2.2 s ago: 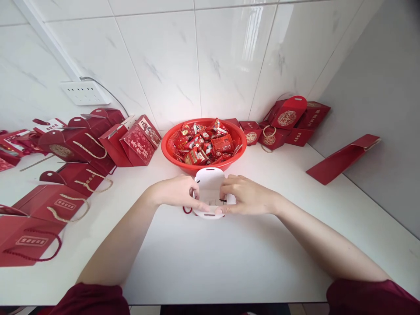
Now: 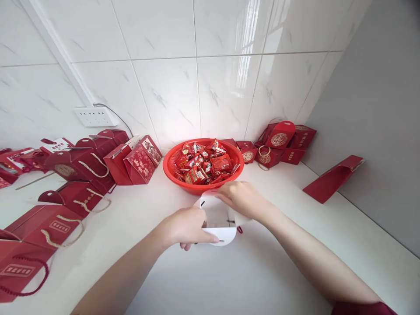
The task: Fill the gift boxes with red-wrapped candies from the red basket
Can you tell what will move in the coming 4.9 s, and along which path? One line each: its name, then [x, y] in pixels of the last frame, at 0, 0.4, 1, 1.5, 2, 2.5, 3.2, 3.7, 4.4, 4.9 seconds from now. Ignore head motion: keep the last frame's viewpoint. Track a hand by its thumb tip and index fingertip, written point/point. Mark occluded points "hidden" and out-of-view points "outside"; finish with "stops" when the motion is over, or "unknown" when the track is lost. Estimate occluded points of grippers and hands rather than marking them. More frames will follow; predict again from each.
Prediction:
red candy packet with large black character: hidden hidden hidden hidden hidden hidden [218, 159] [216, 156] [218, 193] [216, 228]
left hand: [219, 242]/[206, 238] [175, 166]/[176, 165] unknown
right hand: [219, 194]/[225, 200] [234, 161]/[235, 171] [233, 172]/[238, 182] [229, 174]/[234, 184] [229, 176]/[237, 185] [229, 175]/[234, 184] [220, 165]/[219, 169] [223, 160]/[225, 165] [230, 188]/[225, 190] [231, 215]/[226, 224]

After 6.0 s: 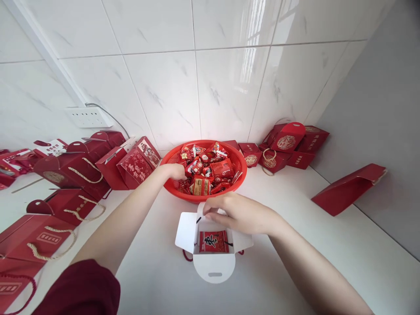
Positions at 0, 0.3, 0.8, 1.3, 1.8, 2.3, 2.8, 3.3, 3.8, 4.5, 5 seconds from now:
small red candy packet: hidden hidden hidden hidden hidden [181, 178] [192, 184] [205, 177] [217, 185] [209, 237] [209, 237]
right hand: [210, 216]/[206, 222] [222, 197]/[222, 206] [225, 193]/[229, 201] [225, 191]/[229, 198] [232, 184]/[229, 192] [233, 184]/[229, 191] [231, 188]/[228, 194] [220, 181]/[216, 181] [222, 188]/[220, 191] [218, 191]/[219, 200] [201, 188]/[207, 194]

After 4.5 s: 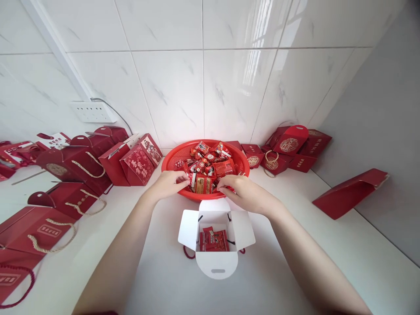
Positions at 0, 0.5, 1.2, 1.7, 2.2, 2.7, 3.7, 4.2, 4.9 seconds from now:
red candy packet with bride and groom picture: hidden hidden hidden hidden hidden hidden [212, 164] [195, 164] [208, 161]
left hand: [189, 181]/[189, 184] [184, 183]/[185, 189] [186, 179]/[186, 187] [186, 180]/[187, 187] [186, 179]/[187, 187] [186, 180]/[186, 187] [186, 180]/[185, 188] [187, 160]/[194, 175] [202, 170]/[199, 178]
right hand: [222, 189]/[222, 198] [203, 186]/[209, 193] [245, 168]/[238, 173] [244, 173]/[236, 179] [233, 164]/[236, 173] [236, 158]/[234, 154] [214, 169]/[208, 165] [202, 165]/[195, 164] [212, 174]/[217, 179]

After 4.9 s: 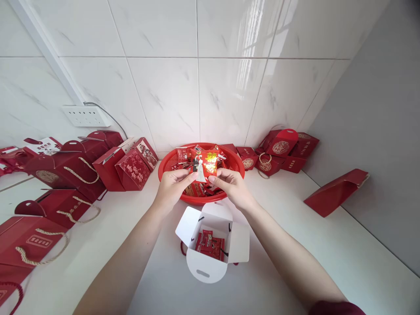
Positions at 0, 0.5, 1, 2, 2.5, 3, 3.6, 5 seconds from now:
red candy packet with bride and groom picture: [205, 164] [205, 166] [192, 171] hidden hidden hidden hidden hidden
red candy packet with round white label: hidden hidden hidden hidden hidden hidden [210, 167] [219, 174]
left hand: [200, 174]/[197, 182] [197, 173]/[193, 181] [188, 173]/[187, 171] [187, 179]/[186, 187] [185, 179]/[185, 187] [187, 179]/[185, 187] [186, 179]/[184, 188] [185, 178]/[185, 181]
right hand: [209, 177]/[214, 182] [208, 178]/[212, 185] [247, 156]/[242, 161] [221, 157]/[221, 160] unknown

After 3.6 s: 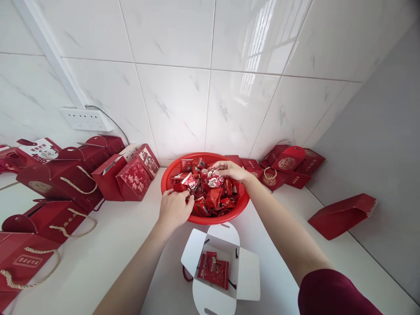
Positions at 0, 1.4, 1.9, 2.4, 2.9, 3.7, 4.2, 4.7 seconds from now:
small red gift box with white interior: [217, 268] [217, 268] [217, 268] [217, 268] [217, 268] [217, 268] [217, 268] [235, 276]
red candy packet with round white label: [215, 179] [226, 190] [221, 194] [221, 202] [222, 209] [218, 255] [218, 255] hidden
left hand: [192, 195]/[190, 203] [192, 194]/[192, 197] [230, 205]/[233, 198] [230, 205]/[232, 205] [232, 215]/[231, 215] [210, 209]/[209, 212] [192, 244]/[194, 248] [227, 313]/[223, 259]
right hand: [215, 174]/[212, 170] [233, 192]/[242, 200] [239, 193]/[236, 203] [238, 195]/[234, 196] [237, 209]/[236, 210] [235, 221]/[235, 227] [269, 244]/[259, 241] [254, 314]/[247, 246]

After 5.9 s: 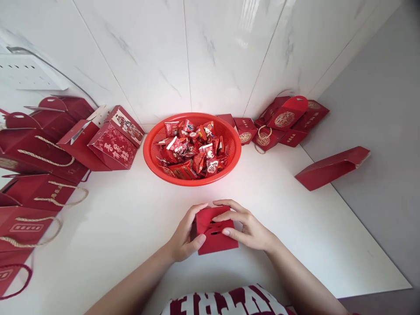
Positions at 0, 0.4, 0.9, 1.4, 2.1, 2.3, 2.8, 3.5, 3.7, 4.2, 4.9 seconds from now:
small red gift box with white interior: [215, 229] [217, 230] [211, 220] [207, 219] [201, 214] [199, 216] [202, 225] [201, 225] [179, 231] [135, 227] [122, 202]
left hand: [205, 236]/[207, 206] [198, 251]/[199, 211] [191, 220]/[195, 206] [201, 237]/[207, 210] [181, 214]/[192, 203] [189, 213]/[192, 191] [206, 224]/[202, 194] [201, 224]/[203, 202] [192, 235]/[182, 208] [130, 227]/[114, 206] [128, 201]/[109, 186]
right hand: [224, 232]/[214, 222] [235, 242]/[221, 208] [229, 233]/[218, 221] [225, 229]/[216, 216] [216, 241]/[207, 231] [209, 264]/[200, 261] [227, 236]/[217, 226] [220, 234]/[210, 222] [205, 289]/[191, 281] [216, 253]/[208, 251] [216, 245]/[208, 244]

